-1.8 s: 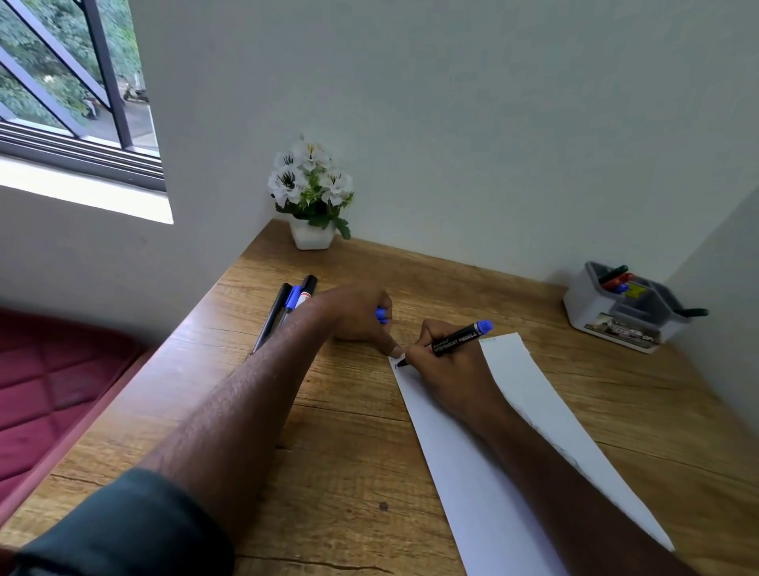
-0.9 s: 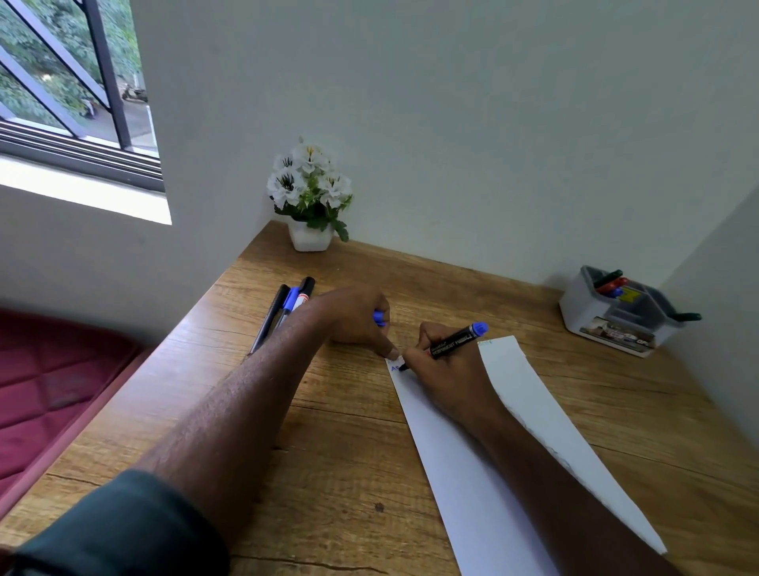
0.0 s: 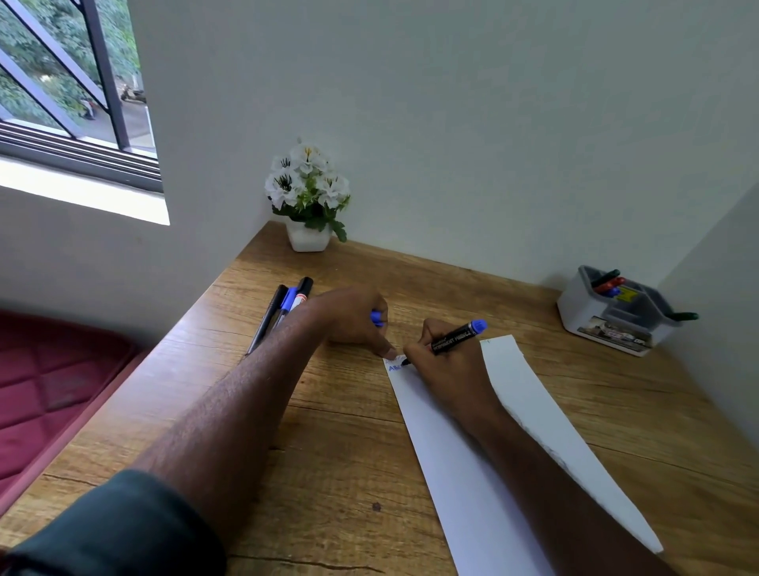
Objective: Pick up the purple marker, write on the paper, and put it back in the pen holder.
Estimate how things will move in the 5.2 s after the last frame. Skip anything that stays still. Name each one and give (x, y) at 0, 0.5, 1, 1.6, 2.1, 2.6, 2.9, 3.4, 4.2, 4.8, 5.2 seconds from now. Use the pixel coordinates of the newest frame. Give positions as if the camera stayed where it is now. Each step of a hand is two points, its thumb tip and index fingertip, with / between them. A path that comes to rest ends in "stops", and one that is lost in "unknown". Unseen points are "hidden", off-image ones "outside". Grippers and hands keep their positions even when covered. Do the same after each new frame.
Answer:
black-barrelled marker with purple-blue end: (448, 341) (455, 340) (454, 340) (462, 337) (486, 329) (468, 327) (468, 320) (489, 319) (564, 318) (669, 302) (734, 271)
purple-blue marker cap: (376, 317) (376, 318) (376, 318) (376, 318) (406, 304) (417, 317) (417, 308) (439, 312) (514, 342) (671, 312) (752, 296)
left hand: (394, 354)/(380, 336) (393, 353)/(381, 335) (393, 352)/(381, 335) (392, 352)/(381, 334) (398, 306)/(414, 302) (416, 312)/(420, 324) (417, 298)/(422, 315) (444, 300)/(449, 318) (504, 339)/(510, 370) (598, 328)/(598, 358) (582, 333)/(566, 337)
right hand: (407, 347)/(432, 359) (416, 347)/(437, 359) (416, 344)/(435, 359) (423, 339)/(439, 354) (466, 317)/(462, 324) (452, 317)/(450, 327) (448, 307)/(450, 320) (462, 305)/(460, 318) (541, 306)/(528, 328) (602, 308)/(575, 332) (740, 294)/(753, 291)

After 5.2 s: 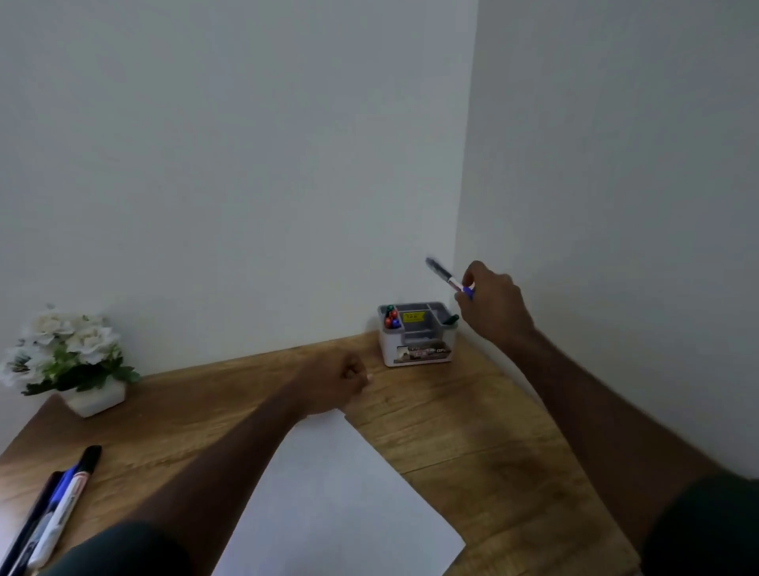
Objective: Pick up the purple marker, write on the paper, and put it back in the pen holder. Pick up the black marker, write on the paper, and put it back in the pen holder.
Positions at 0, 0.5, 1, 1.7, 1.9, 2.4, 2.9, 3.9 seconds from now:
black-barrelled marker with purple-blue end: (449, 279) (452, 311) stops
purple-blue marker cap: (467, 292) (459, 304) (452, 314) stops
white-barrelled black marker: (63, 508) (63, 508) (63, 508) (70, 491) (108, 480) (161, 438) (255, 446) (285, 430)
black marker cap: (89, 460) (89, 460) (89, 460) (91, 458) (111, 450) (132, 465) (232, 480) (203, 503)
left hand: (371, 374)/(363, 383) (377, 367)/(371, 372) (289, 395)/(281, 404) (20, 507)/(14, 509) (35, 502)/(27, 500) (123, 478)/(119, 503) (196, 516)/(212, 538) (213, 506)/(224, 456)
right hand: (463, 293)/(469, 287) (444, 314)/(453, 307) (322, 361)/(322, 366) (28, 526)/(46, 519) (98, 503)/(104, 473) (153, 440)/(150, 441) (207, 450)/(228, 482) (238, 457)/(255, 461)

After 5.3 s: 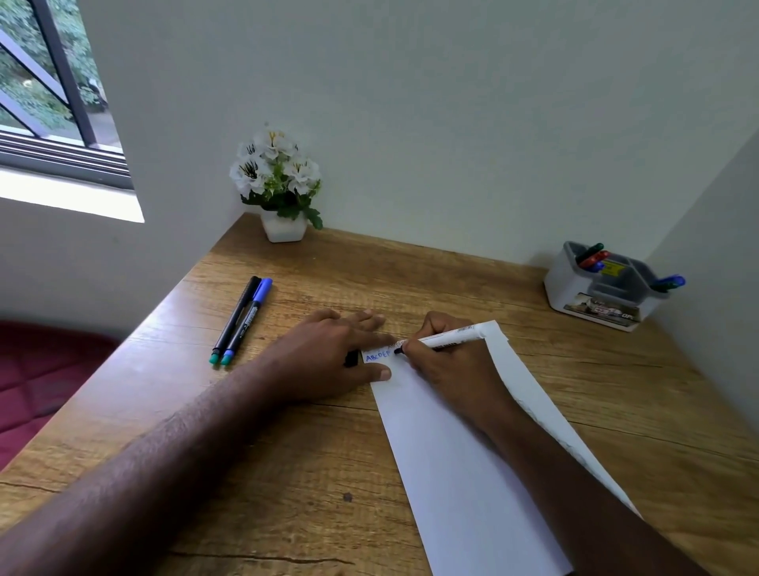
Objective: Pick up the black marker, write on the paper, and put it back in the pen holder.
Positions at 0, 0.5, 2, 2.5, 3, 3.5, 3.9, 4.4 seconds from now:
white-barrelled black marker: (446, 340) (446, 338) (457, 335) (466, 329) (468, 342) stops
right hand: (404, 340)/(421, 351) (407, 338)/(426, 351) (416, 337)/(437, 350) (422, 332)/(436, 338) (435, 339)/(444, 354) (438, 343)/(454, 356) (438, 341)/(450, 354) (439, 340)/(457, 352)

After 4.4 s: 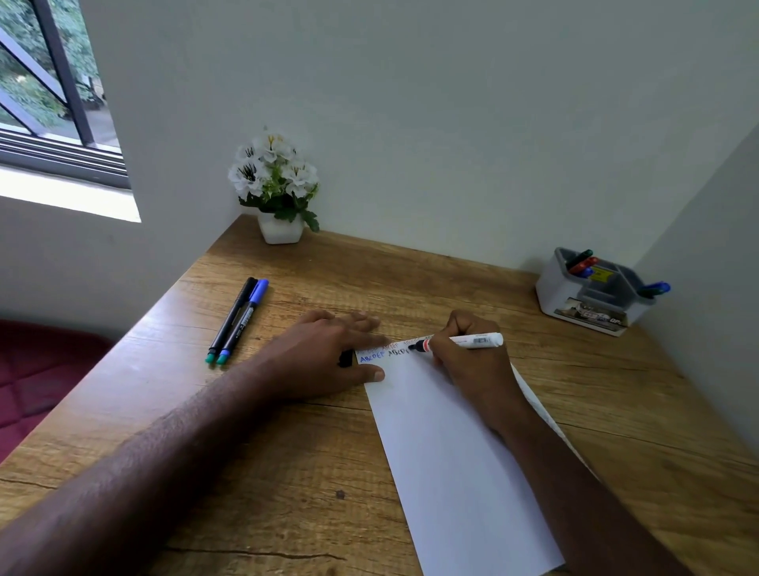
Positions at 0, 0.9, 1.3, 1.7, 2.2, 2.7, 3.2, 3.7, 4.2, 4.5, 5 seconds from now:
white-barrelled black marker: (459, 342) (467, 341) (463, 341) (470, 337) (449, 343) (444, 344) (426, 348) (433, 340) (445, 337) (493, 278) (665, 246)
black marker cap: (346, 357) (346, 358) (347, 359) (347, 358) (347, 356) (358, 327) (373, 339) (379, 337) (393, 340) (446, 300) (696, 264)
left hand: (382, 367)/(394, 330) (381, 368)/(393, 331) (383, 367)/(393, 331) (382, 368)/(394, 330) (344, 362)/(365, 344) (354, 338)/(360, 318) (363, 340)/(378, 328) (366, 334)/(377, 340) (380, 335)/(385, 353) (427, 318)/(426, 339) (539, 306)/(529, 315)
right hand: (432, 342)/(449, 354) (433, 343)/(447, 353) (432, 342)/(448, 354) (437, 337)/(454, 352) (419, 333)/(425, 344) (425, 340)/(431, 349) (414, 346)/(417, 354) (418, 333)/(422, 346) (399, 348)/(409, 337) (454, 300)/(442, 289) (682, 264)/(687, 259)

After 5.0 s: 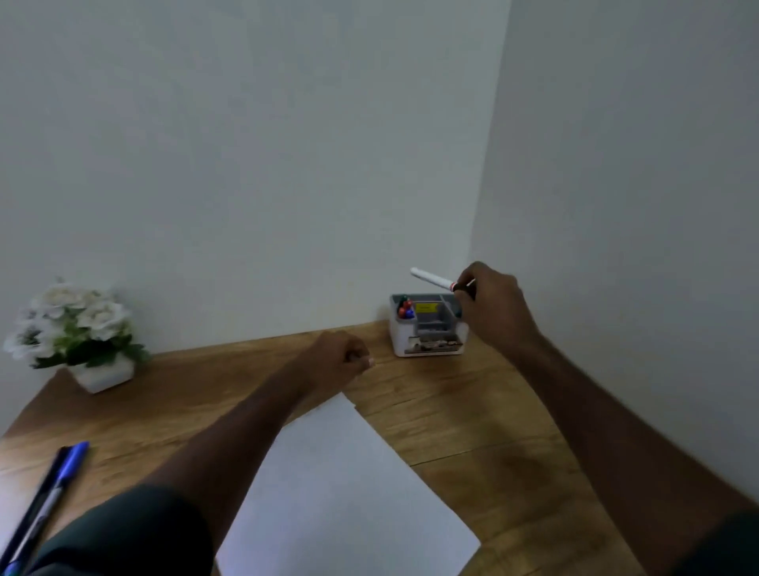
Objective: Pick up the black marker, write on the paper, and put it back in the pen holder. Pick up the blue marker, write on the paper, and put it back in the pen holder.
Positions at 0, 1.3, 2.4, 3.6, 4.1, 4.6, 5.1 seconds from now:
white-barrelled black marker: (441, 281) (462, 301) stops
slim blue marker with teal end: (45, 511) (45, 511) (98, 453) (286, 433) (309, 426) (310, 416) (306, 419)
slim blue marker cap: (72, 462) (72, 462) (86, 436) (230, 423) (241, 439) stops
left hand: (373, 361)/(364, 373) (249, 385)/(222, 405) (46, 479)/(40, 454) (242, 439)/(224, 433) (252, 448)/(229, 437) stops
right hand: (459, 290)/(463, 285) (289, 388)/(277, 393) (100, 463)/(116, 448) (287, 422)/(278, 413) (280, 436)/(267, 434) (284, 432)/(286, 443) (280, 433)/(287, 443)

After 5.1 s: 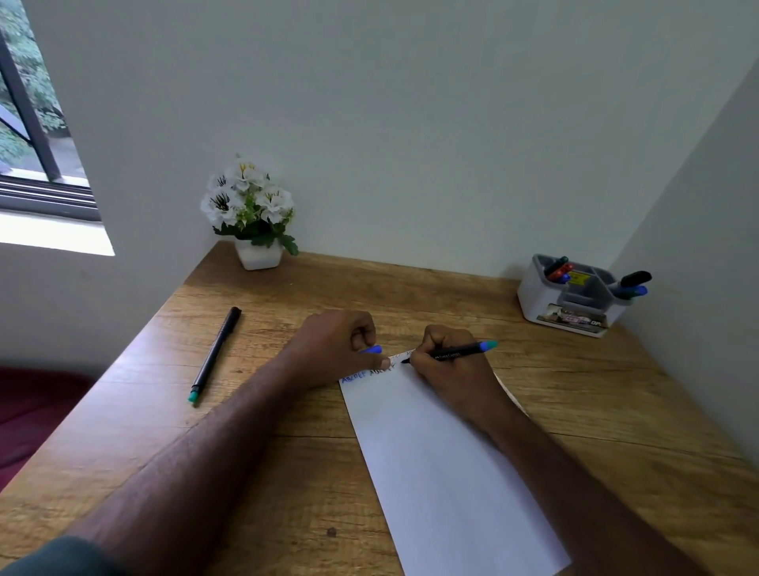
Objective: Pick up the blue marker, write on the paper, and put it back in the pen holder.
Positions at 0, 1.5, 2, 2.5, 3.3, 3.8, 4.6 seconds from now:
slim blue marker with teal end: (452, 352) (457, 348) (457, 349) (458, 347) (478, 343) (474, 347) (448, 344)
slim blue marker cap: (372, 349) (373, 349) (372, 350) (372, 350) (366, 343) (383, 325) (403, 339)
left hand: (390, 361)/(369, 344) (389, 360)/(370, 344) (389, 361)/(370, 345) (390, 362)/(370, 344) (377, 349)/(373, 344) (375, 329)/(388, 325) (397, 340)/(408, 341)
right hand: (417, 356)/(431, 368) (424, 353)/(438, 364) (425, 351)/(441, 360) (425, 352)/(438, 362) (432, 337)/(442, 345) (443, 340)/(439, 341) (415, 342)/(423, 346)

